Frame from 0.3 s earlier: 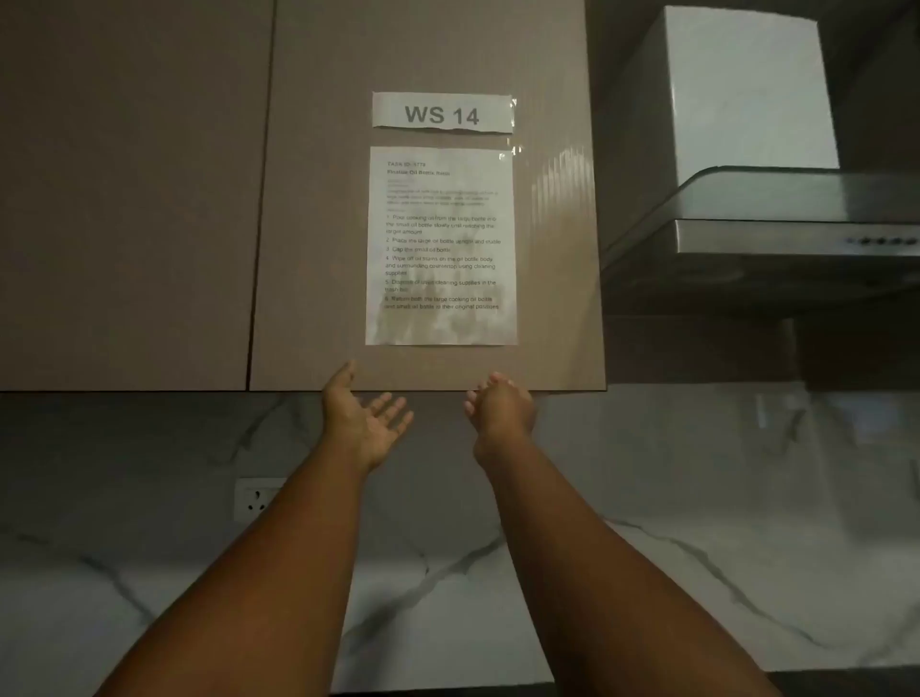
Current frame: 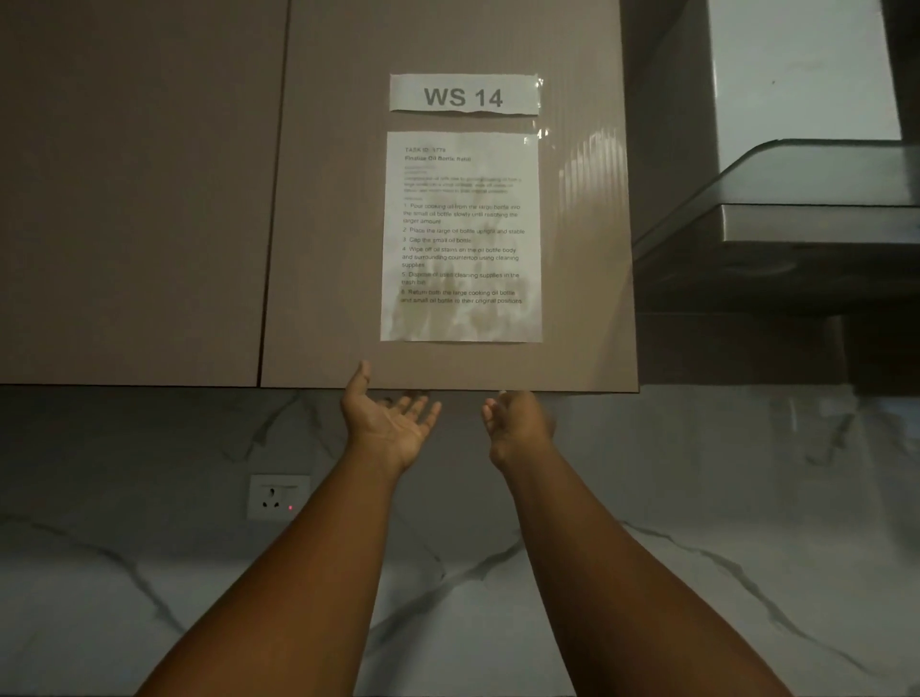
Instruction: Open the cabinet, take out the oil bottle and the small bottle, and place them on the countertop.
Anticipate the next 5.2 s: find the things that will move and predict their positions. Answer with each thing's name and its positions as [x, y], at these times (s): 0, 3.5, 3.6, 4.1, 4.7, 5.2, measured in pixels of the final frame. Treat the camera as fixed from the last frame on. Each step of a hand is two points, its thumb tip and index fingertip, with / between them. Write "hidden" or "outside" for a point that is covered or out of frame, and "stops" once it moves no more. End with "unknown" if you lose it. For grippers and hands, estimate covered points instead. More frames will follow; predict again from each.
brown cabinet door with white inside: [451, 194] [146, 180] stops
small glass bottle with black collar: hidden [426, 324] [426, 324] [427, 324] [421, 304] [435, 352]
large clear plastic oil bottle: hidden [490, 283] [490, 283] [490, 289] [505, 270] [514, 302]
black spout lid: hidden [426, 285] [426, 285] [426, 284] [410, 253] [431, 294]
red bottle cap: hidden [489, 212] [489, 212] [484, 213] [515, 180] [522, 189]
left hand: [374, 363]/[392, 398] [442, 315]/[412, 298] [445, 321]/[415, 291] [452, 333]/[418, 313] [446, 301]/[428, 293] [468, 350]/[448, 341]
right hand: [496, 402]/[498, 393] [459, 344]/[477, 293] [465, 331]/[492, 282] [466, 334]/[514, 308] [472, 304]/[498, 298] [479, 362]/[519, 334]

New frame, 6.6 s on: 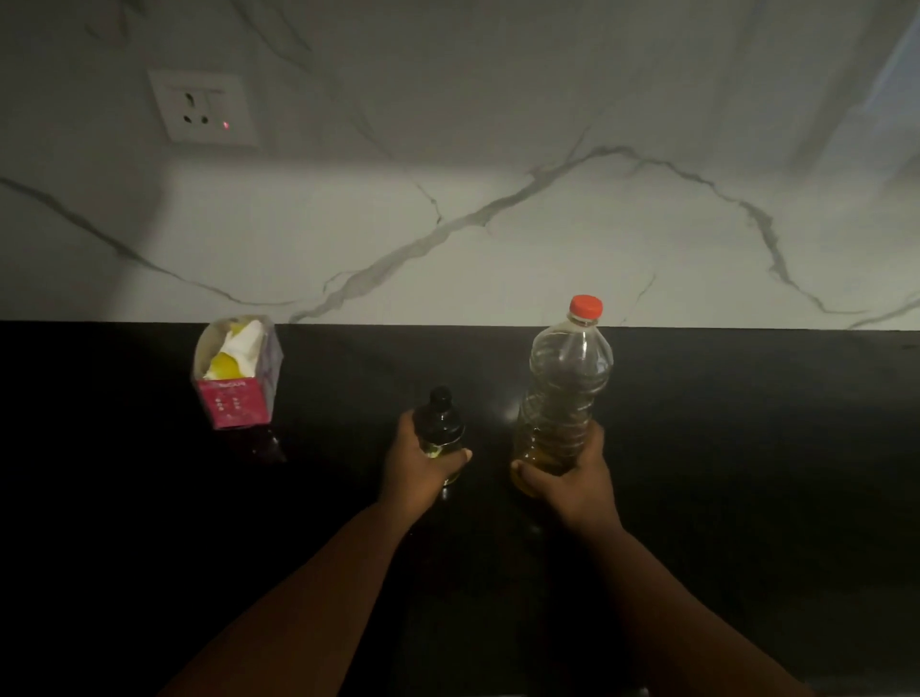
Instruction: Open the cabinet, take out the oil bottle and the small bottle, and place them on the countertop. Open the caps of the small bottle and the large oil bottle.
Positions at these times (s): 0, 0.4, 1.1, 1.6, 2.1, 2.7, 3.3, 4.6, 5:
large clear plastic oil bottle: [562, 402] [562, 407] [563, 404] [563, 404] [555, 414] [594, 408] [607, 406] [606, 400] [604, 398]
black spout lid: [440, 405] [446, 408] [446, 402] [446, 388] [739, 327] [712, 489] [695, 469] stops
red bottle cap: [585, 308] [585, 313] [589, 315] [589, 315] [587, 314] [612, 311] [620, 309] [760, 397] [729, 527]
left hand: [467, 457]/[434, 413] [480, 464]/[433, 413] [465, 445]/[449, 414] [483, 450]/[450, 394] [604, 418]/[530, 312] [645, 397]/[592, 322] [652, 391]/[608, 326] [656, 394]/[600, 321] [650, 393]/[602, 330]
right hand: [513, 471]/[567, 411] [512, 476]/[580, 405] [443, 410]/[443, 378] [449, 389]/[457, 387] [739, 358]/[678, 281] [688, 505]/[704, 461] [678, 490]/[717, 410] [749, 410]/[763, 384] [709, 533]/[732, 534]

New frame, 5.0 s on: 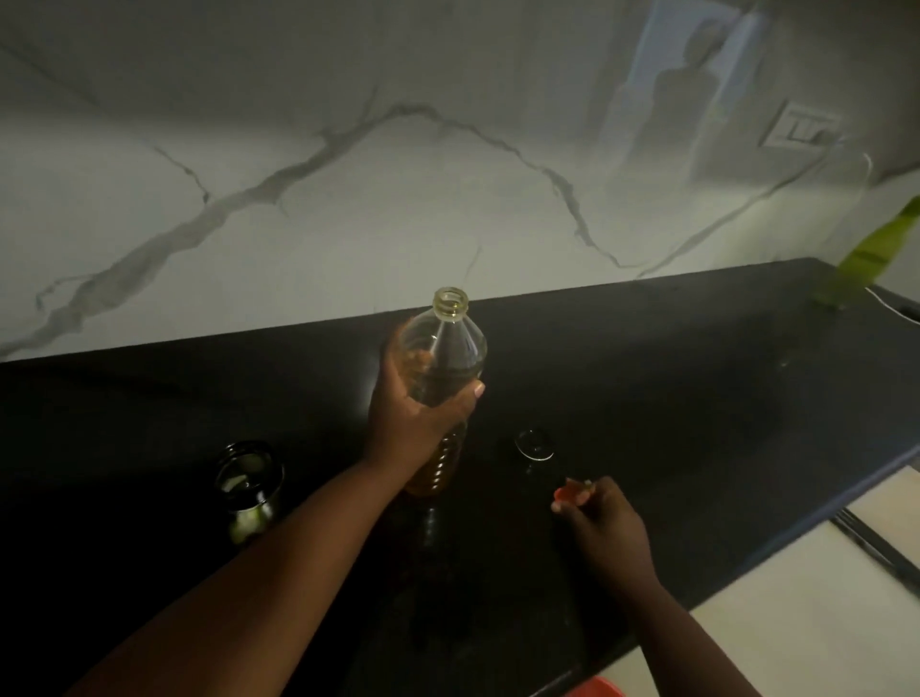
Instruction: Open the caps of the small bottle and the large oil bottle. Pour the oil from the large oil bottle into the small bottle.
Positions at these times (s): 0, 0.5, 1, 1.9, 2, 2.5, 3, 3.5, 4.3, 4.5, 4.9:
small glass bottle with black collar: [250, 492] [250, 492] [250, 492] [259, 496] [257, 495] [238, 488] [234, 488] [236, 485] [239, 484] [235, 485] [230, 485]
large clear plastic oil bottle: [437, 397] [443, 397] [438, 402] [401, 409] [393, 409] [374, 389] [374, 404] [383, 402] [387, 392] stops
left hand: [479, 388]/[422, 322] [484, 403]/[443, 351] [402, 433]/[320, 326] [299, 486]/[246, 450] [299, 491]/[249, 452] [281, 490]/[242, 443] [278, 490]/[242, 445] [278, 486]/[240, 442] [278, 488]/[241, 445] [279, 486]/[242, 440] [281, 486]/[243, 435]
right hand: [554, 505]/[572, 501] [544, 476]/[599, 420] [428, 445]/[436, 337] [379, 433]/[373, 371] [367, 432]/[361, 369] [339, 430]/[310, 354] [337, 450]/[320, 398] [347, 443]/[324, 389] [350, 433]/[320, 378] stops

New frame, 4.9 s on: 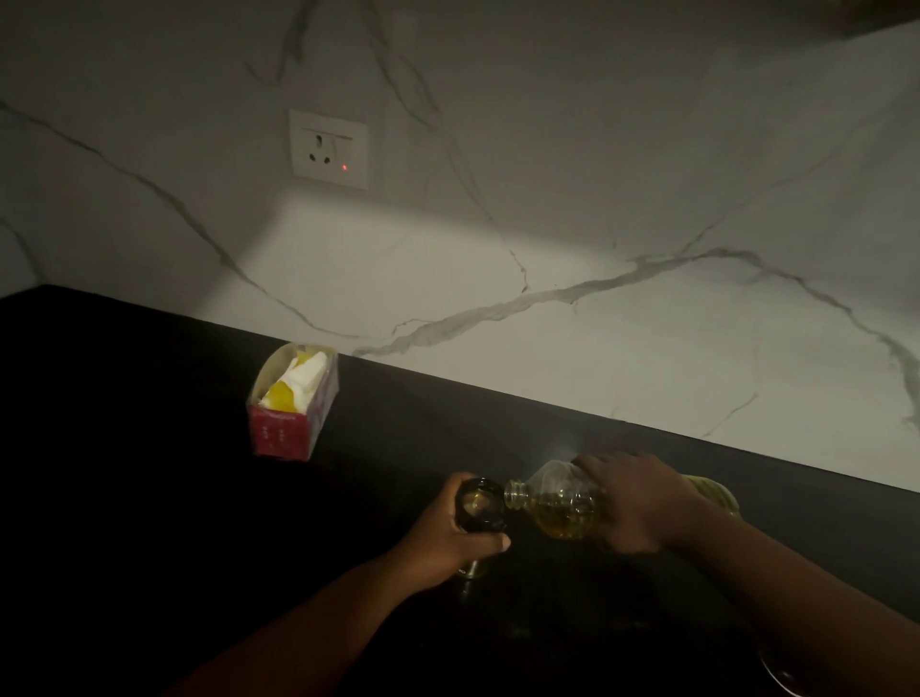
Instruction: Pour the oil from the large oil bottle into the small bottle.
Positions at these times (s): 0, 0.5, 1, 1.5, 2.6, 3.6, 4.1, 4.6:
large clear plastic oil bottle: [622, 503] [626, 499] [628, 496] [629, 494] [631, 490] stops

